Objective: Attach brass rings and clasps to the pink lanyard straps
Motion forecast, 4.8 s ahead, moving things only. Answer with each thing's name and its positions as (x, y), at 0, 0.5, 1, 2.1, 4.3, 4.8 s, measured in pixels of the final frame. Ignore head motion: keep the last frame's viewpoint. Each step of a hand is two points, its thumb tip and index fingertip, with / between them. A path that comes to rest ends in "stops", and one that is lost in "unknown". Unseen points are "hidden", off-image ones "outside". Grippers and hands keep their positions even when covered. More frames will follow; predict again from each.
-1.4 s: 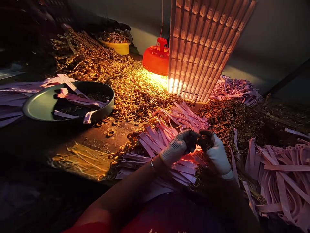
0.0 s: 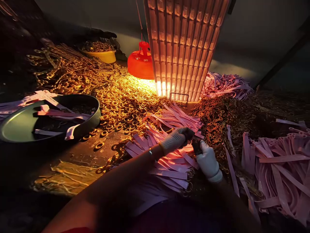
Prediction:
brass clasp with chain: (196, 138) (193, 147) (191, 146) (188, 150) (221, 152) hidden
left hand: (188, 135)/(192, 134) (185, 129)/(183, 126) (186, 130)/(182, 135) (185, 149)/(180, 155) (158, 143)/(155, 143) (191, 151)/(196, 152)
right hand: (194, 146)/(194, 147) (192, 152)/(190, 148) (194, 151)/(190, 145) (188, 156)/(189, 153) (225, 159)/(217, 155) (240, 160)/(237, 156)

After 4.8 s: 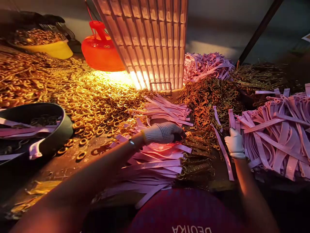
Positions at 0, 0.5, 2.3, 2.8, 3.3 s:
brass clasp with chain: hidden hidden (183, 133) (181, 139) (205, 127)
left hand: (180, 138)/(185, 138) (167, 117)/(172, 118) unknown
right hand: (228, 136)/(225, 133) (217, 129)/(213, 122) (181, 144)/(185, 139) (181, 150)/(182, 147) (204, 134)/(200, 127)

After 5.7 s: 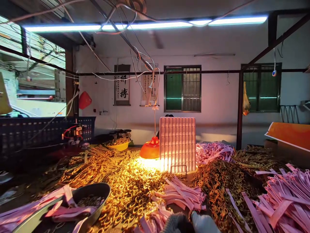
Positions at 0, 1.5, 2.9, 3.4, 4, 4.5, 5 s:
handful of brass rings: hidden hidden hidden hidden (181, 203) (182, 205) (184, 210)
brass clasp with chain: hidden hidden hidden hidden (203, 193) (194, 191) (192, 192)

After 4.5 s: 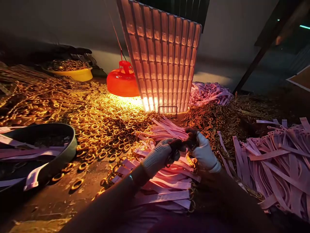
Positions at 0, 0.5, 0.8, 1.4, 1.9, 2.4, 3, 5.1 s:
brass clasp with chain: (188, 144) (186, 144) (188, 145) (198, 142) (196, 147) (192, 146) (182, 148) (257, 148)
left hand: (182, 141)/(184, 150) (186, 145)/(183, 152) (187, 143)/(182, 150) (185, 135)/(183, 139) (184, 148)/(183, 146) (186, 146)/(184, 148) (180, 155)/(175, 160) unknown
right hand: (185, 143)/(184, 132) (186, 147)/(181, 142) (189, 149)/(191, 151) (195, 142)/(193, 140) (200, 144)/(195, 144) unknown

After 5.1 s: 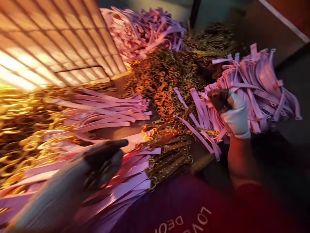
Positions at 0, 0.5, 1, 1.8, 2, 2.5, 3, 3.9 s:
handful of brass rings: hidden (110, 179) (123, 173) (140, 164) hidden hidden hidden hidden
brass clasp with chain: (213, 97) (213, 137) (207, 133) (202, 138) stops
brass clasp with chain: hidden hidden hidden (146, 135) (143, 137) (137, 134) (137, 129) (128, 137)
right hand: (216, 103)/(211, 97) (217, 141)/(214, 137) (220, 129)/(216, 124) (146, 146)/(140, 125) (152, 143)/(148, 129) (141, 147)/(146, 144) (138, 136)/(130, 131) (140, 139)/(136, 138)

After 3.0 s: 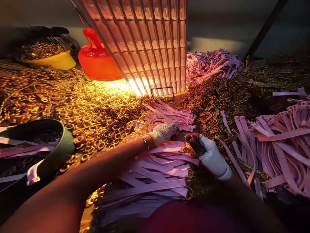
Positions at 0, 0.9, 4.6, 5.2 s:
handful of brass rings: hidden hidden (197, 162) (212, 174)
brass clasp with chain: (190, 138) (178, 142) (220, 149) (286, 152)
right hand: (190, 145)/(184, 138) (185, 147)/(182, 145) (221, 152)/(213, 136) (309, 134)/(285, 125)

